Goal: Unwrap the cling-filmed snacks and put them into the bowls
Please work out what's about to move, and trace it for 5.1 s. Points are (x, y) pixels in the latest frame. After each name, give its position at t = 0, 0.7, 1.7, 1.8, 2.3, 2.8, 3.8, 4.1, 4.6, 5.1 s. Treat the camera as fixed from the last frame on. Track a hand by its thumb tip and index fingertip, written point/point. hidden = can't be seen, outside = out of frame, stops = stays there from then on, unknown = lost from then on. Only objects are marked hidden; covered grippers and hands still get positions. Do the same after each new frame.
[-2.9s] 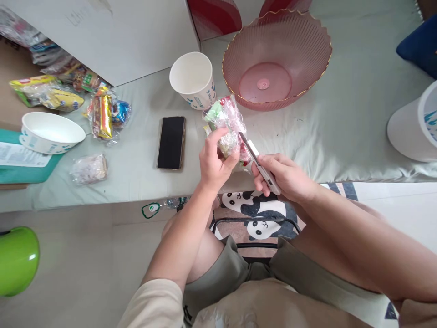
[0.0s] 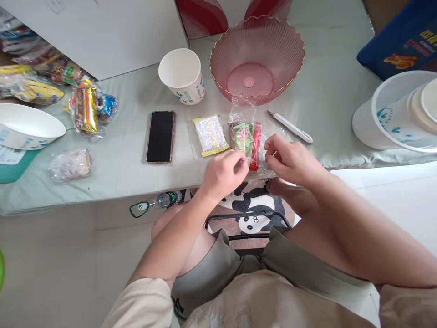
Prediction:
bunch of red and green snack sticks: (246, 142) (246, 146) (243, 149) (242, 149) (242, 138) (240, 137) (249, 144) (259, 138) (269, 138) (306, 80)
clear cling film sheet: (253, 146) (253, 147) (243, 147) (242, 148) (244, 151) (238, 151) (234, 155) (236, 151) (240, 155) (245, 155)
left hand: (244, 160)/(243, 168) (241, 147)/(230, 139) (206, 141)/(207, 151) (205, 139)/(204, 145) (195, 115)/(199, 129) (210, 138)/(205, 126) (199, 124)/(198, 128) (196, 125)/(194, 128) (193, 126)/(191, 129) (195, 127)/(193, 132)
right hand: (269, 159)/(263, 154) (264, 134)/(267, 100) (246, 144)/(247, 132) (249, 142)/(248, 130) (228, 163)/(223, 142) (240, 161)/(233, 155) (246, 160)/(242, 139) (259, 152)/(255, 125) (268, 148)/(266, 120) unknown

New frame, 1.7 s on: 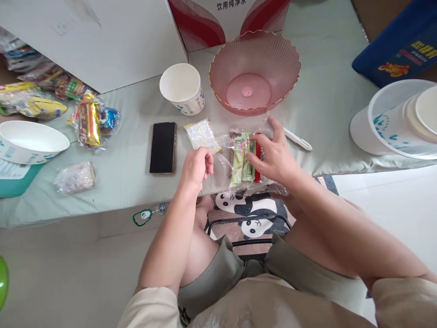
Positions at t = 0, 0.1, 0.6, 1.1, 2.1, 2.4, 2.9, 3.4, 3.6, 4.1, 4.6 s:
bunch of red and green snack sticks: (244, 159) (244, 158) (243, 148) (241, 146) (250, 152) (260, 146) (270, 147) (303, 95) (325, 62) (249, 91) (249, 91)
clear cling film sheet: (244, 157) (243, 157) (246, 160) (239, 160) (235, 164) (238, 160) (241, 164) (247, 165) (246, 166) (241, 167) (242, 165)
left hand: (208, 151)/(209, 162) (207, 150)/(206, 156) (196, 127)/(201, 140) (211, 148)/(207, 137) (200, 136)/(200, 139) (198, 137)/(196, 139) (195, 137)/(193, 140) (197, 139)/(195, 144) (198, 138)/(197, 143) (199, 139)/(197, 143) (200, 141)/(198, 146)
right hand: (247, 153)/(247, 142) (250, 151)/(248, 140) (230, 172)/(225, 152) (241, 170)/(235, 164) (248, 169)/(243, 148) (260, 161)/(255, 134) (269, 158)/(265, 130) unknown

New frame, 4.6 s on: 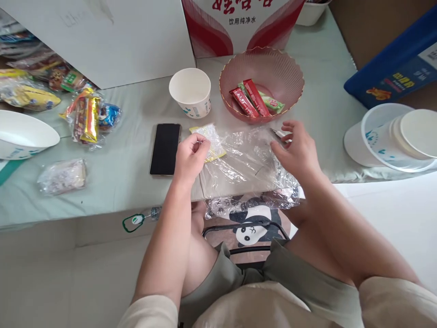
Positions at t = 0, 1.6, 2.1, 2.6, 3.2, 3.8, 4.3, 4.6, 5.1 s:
clear cling film sheet: (249, 169) (252, 163) (248, 167) (250, 156) (243, 149) (244, 150) (242, 154) (240, 154) (246, 168)
left hand: (209, 143)/(206, 148) (203, 145)/(195, 130) (193, 127)/(195, 136) (207, 140)/(205, 136) (201, 131)/(197, 134) (196, 145)/(199, 143) (203, 147)/(202, 140) (201, 142)/(203, 139) (202, 157)/(202, 159)

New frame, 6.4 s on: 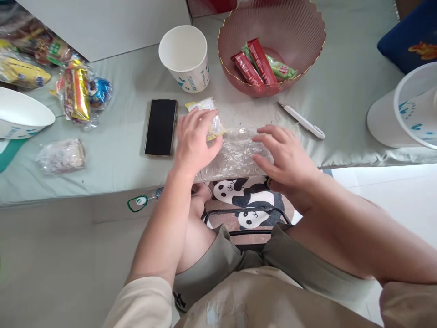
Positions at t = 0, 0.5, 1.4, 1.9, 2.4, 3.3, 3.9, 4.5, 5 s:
clear cling film sheet: (238, 155) (238, 152) (249, 120) (249, 131) (246, 149) (243, 140) (253, 143) (245, 130) (245, 139)
left hand: (216, 138)/(220, 115) (192, 122)/(185, 106) (239, 136)/(240, 138) (233, 145)/(205, 101) unknown
right hand: (253, 153)/(248, 139) (253, 138)/(246, 137) (257, 129)/(268, 129) (269, 141)/(295, 88) (267, 148)/(277, 106) (253, 131)/(271, 87) (268, 130)/(284, 83) (250, 133)/(256, 135) (259, 127)/(260, 127)

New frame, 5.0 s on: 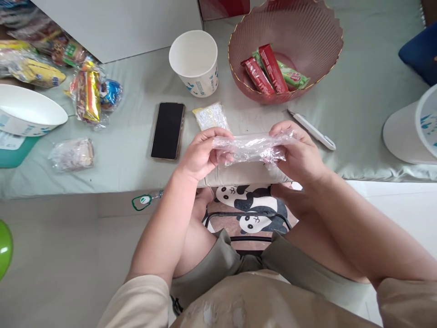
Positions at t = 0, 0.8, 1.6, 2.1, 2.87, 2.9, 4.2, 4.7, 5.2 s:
clear cling film sheet: (253, 149) (243, 153) (251, 159) (251, 149) (199, 27) (193, 31) hidden hidden hidden
yellow and white snack packet in cling film: (212, 118) (212, 118) (212, 118) (212, 118) (212, 118) (212, 118) (255, 138) (244, 134) (227, 131)
left hand: (232, 139)/(228, 140) (226, 150)/(231, 134) (250, 162)/(258, 146) (246, 142)/(248, 152) (204, 131)/(205, 141) (203, 131)/(204, 142) (256, 137)/(248, 131) (238, 124)/(231, 124) (215, 119)/(211, 121)
right hand: (267, 137)/(269, 137) (275, 132)/(276, 124) (243, 167)/(247, 171) (251, 148)/(262, 145) (209, 34)/(205, 6) (203, 41)/(199, 15) (264, 147)/(263, 141) (262, 151)/(263, 132) (269, 154)/(267, 148)

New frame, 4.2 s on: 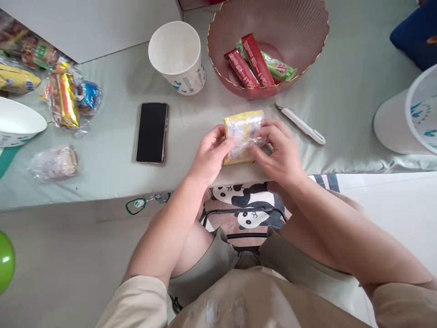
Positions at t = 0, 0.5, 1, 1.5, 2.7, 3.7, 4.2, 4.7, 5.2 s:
white utility knife: (302, 125) (302, 125) (302, 125) (300, 126) (239, 158) (306, 129) stops
yellow and white snack packet in cling film: (244, 137) (232, 133) (215, 131) (224, 126) (193, 114) (219, 141) (241, 166) (239, 140) (229, 144)
left hand: (240, 137)/(233, 131) (221, 124)/(216, 124) (197, 120)/(195, 122) (204, 120)/(220, 121) (193, 112)/(181, 96) (212, 122)/(223, 129) (245, 162)/(247, 147) (245, 146)/(239, 128) (231, 154)/(231, 147)
right hand: (251, 147)/(250, 140) (248, 151)/(248, 132) (255, 154)/(252, 149) (287, 140)/(294, 143) (238, 162)/(253, 177) (252, 178)/(248, 177) (285, 116)/(278, 128) (246, 156)/(248, 157) (267, 150)/(253, 144)

